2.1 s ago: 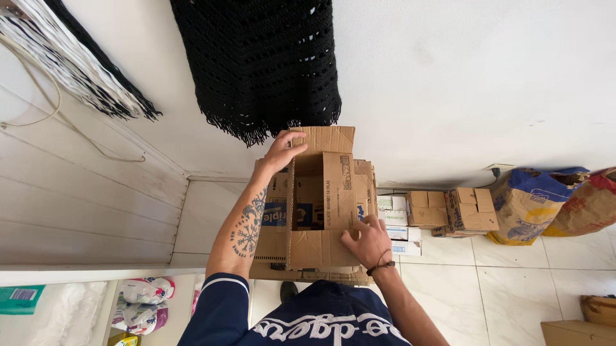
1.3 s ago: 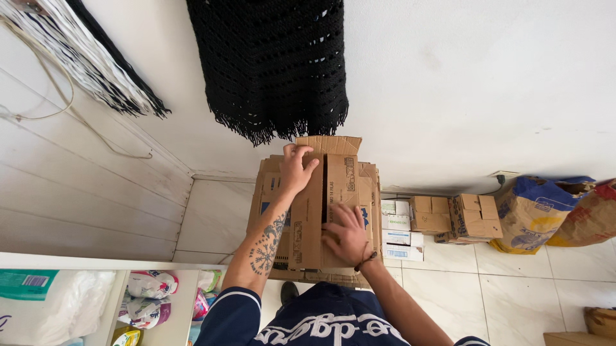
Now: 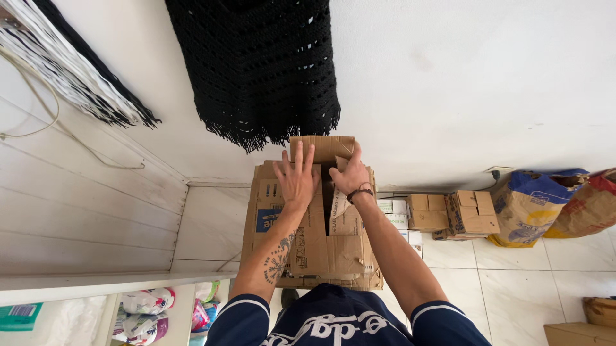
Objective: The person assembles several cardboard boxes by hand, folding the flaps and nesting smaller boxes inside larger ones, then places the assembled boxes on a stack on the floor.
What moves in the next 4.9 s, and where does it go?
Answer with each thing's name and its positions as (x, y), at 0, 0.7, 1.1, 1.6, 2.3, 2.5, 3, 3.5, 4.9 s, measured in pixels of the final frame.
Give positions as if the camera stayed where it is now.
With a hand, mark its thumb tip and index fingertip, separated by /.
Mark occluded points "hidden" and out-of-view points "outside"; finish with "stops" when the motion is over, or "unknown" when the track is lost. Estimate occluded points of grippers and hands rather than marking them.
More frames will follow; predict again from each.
brown cardboard box with green label: (328, 210) (333, 214) (332, 215) (333, 217) (332, 217) (332, 216) (334, 218) (333, 217) (338, 224)
left hand: (312, 171)/(314, 145) (324, 167)/(327, 151) (313, 166)/(322, 163) (312, 166)/(319, 163) (310, 165)/(317, 165) (312, 165)/(318, 164) (306, 167)/(313, 165) (313, 170)/(317, 173) (297, 191)/(298, 197)
right hand: (331, 171)/(353, 144) (343, 168)/(354, 149) (348, 168)/(357, 161) (353, 167)/(352, 161) (355, 168)/(350, 157) (353, 165)/(350, 156) (344, 163)/(340, 159) (339, 160)/(335, 151) (375, 195)/(370, 207)

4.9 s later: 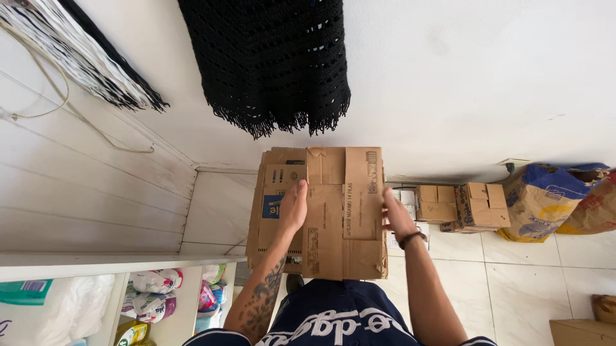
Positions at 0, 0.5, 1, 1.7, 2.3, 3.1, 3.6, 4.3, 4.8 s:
brown cardboard box with green label: (345, 211) (354, 185) (333, 195) (326, 201) (331, 199) (339, 201) stops
left hand: (305, 177)/(305, 183) (267, 199)/(276, 164) (301, 201)/(297, 188) (301, 222)/(292, 194) (309, 218)/(301, 193) (330, 221)/(318, 196) (334, 222)/(330, 204) (342, 231)/(333, 204) (345, 232)/(334, 205)
right hand: (384, 183)/(378, 195) (428, 191)/(388, 174) (371, 203)/(368, 189) (349, 274)/(347, 234) (347, 242)/(354, 243) (336, 222)/(343, 213) (344, 190)/(351, 178) (341, 174)/(353, 158) (354, 169)/(358, 158)

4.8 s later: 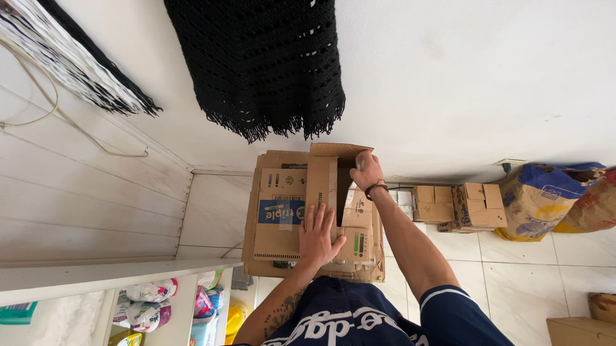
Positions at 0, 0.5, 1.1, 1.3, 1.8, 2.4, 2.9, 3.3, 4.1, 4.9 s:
brown cardboard box with green label: (340, 205) (341, 205) (339, 205) (340, 205) (341, 206) (342, 212) (342, 211) (342, 211) (343, 213) (338, 222)
left hand: (344, 237)/(333, 209) (346, 237)/(335, 209) (346, 236)/(333, 209) (346, 236)/(333, 209) (346, 236)/(334, 209) (344, 238)/(334, 210) (344, 239)/(334, 210) (343, 237)/(335, 211) (336, 226)/(333, 210) (299, 254)/(296, 221)
right hand: (353, 172)/(357, 161) (363, 171)/(365, 159) (364, 172)/(364, 158) (364, 172)/(364, 159) (359, 174)/(356, 161) (347, 176)/(345, 162) (343, 169)/(349, 166) (333, 184)/(348, 162) (355, 179)/(380, 167) (367, 242)/(368, 213)

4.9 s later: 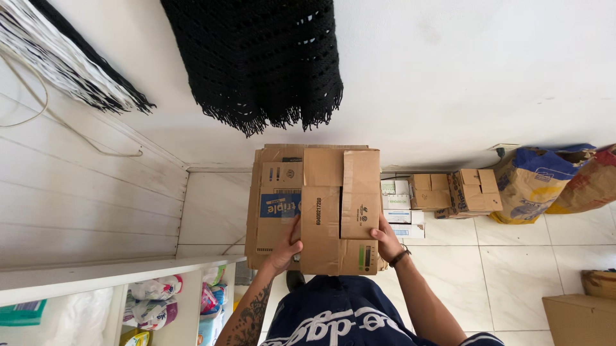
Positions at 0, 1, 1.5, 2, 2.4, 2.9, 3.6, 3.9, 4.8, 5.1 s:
brown cardboard box with green label: (340, 211) (508, 292) (594, 322) (597, 281) (570, 258) (533, 257) (467, 240) (457, 239) stops
left hand: (305, 245)/(298, 213) (446, 287)/(447, 253) (528, 279)/(533, 263) (553, 213)/(548, 212) (483, 208)/(482, 216) (506, 262)/(482, 241) (443, 246)/(427, 237) (432, 247)/(416, 237) (431, 248)/(422, 233) (438, 247)/(422, 240)
right hand: (369, 230)/(368, 202) (548, 335)/(543, 298) outside outside outside/(609, 270) (555, 279)/(547, 264) (482, 247)/(487, 242) (471, 243)/(479, 239) (464, 237)/(474, 233) (466, 243)/(476, 240)

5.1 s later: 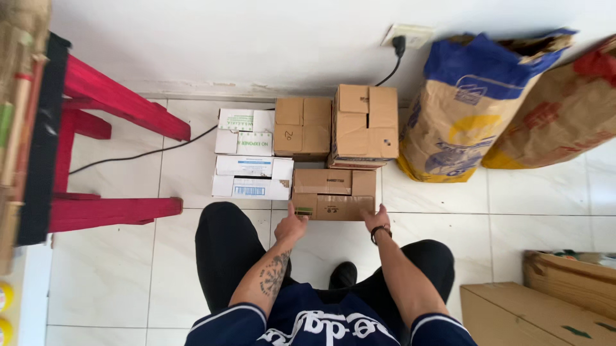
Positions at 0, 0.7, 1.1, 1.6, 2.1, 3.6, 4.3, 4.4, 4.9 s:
left hand: (306, 214)/(289, 202) (283, 284)/(265, 275) outside outside outside outside outside outside outside
right hand: (361, 208)/(380, 204) (458, 278)/(448, 269) outside (203, 323)/(212, 318) outside (43, 168)/(96, 146) outside outside outside

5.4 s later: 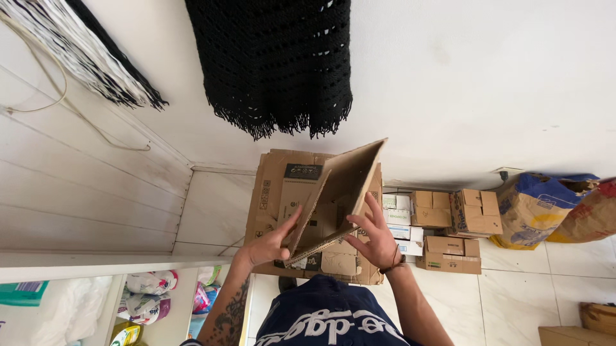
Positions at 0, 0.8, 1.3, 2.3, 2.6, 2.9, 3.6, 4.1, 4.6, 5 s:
cardboard box with blue 'triple' print: (332, 207) (325, 206) (325, 204) (323, 213) (324, 213) (323, 214) (321, 217) (324, 224) (327, 227) (328, 228)
left hand: (291, 259)/(302, 205) (291, 198)/(287, 200) (299, 201)/(291, 194) (330, 242)/(318, 205) (333, 244)/(317, 208) (332, 242)/(317, 210) (330, 242)/(314, 211) (332, 247)/(317, 210) (317, 187)/(301, 167) (317, 203)/(305, 193)
right hand: (345, 236)/(347, 217) (342, 264)/(354, 260) (339, 223)/(347, 214) (321, 204)/(345, 194) (323, 196)/(344, 184) (331, 195)/(341, 177) (340, 198)/(353, 187) (346, 204)/(350, 200) (348, 189)/(354, 205) (342, 183)/(355, 201)

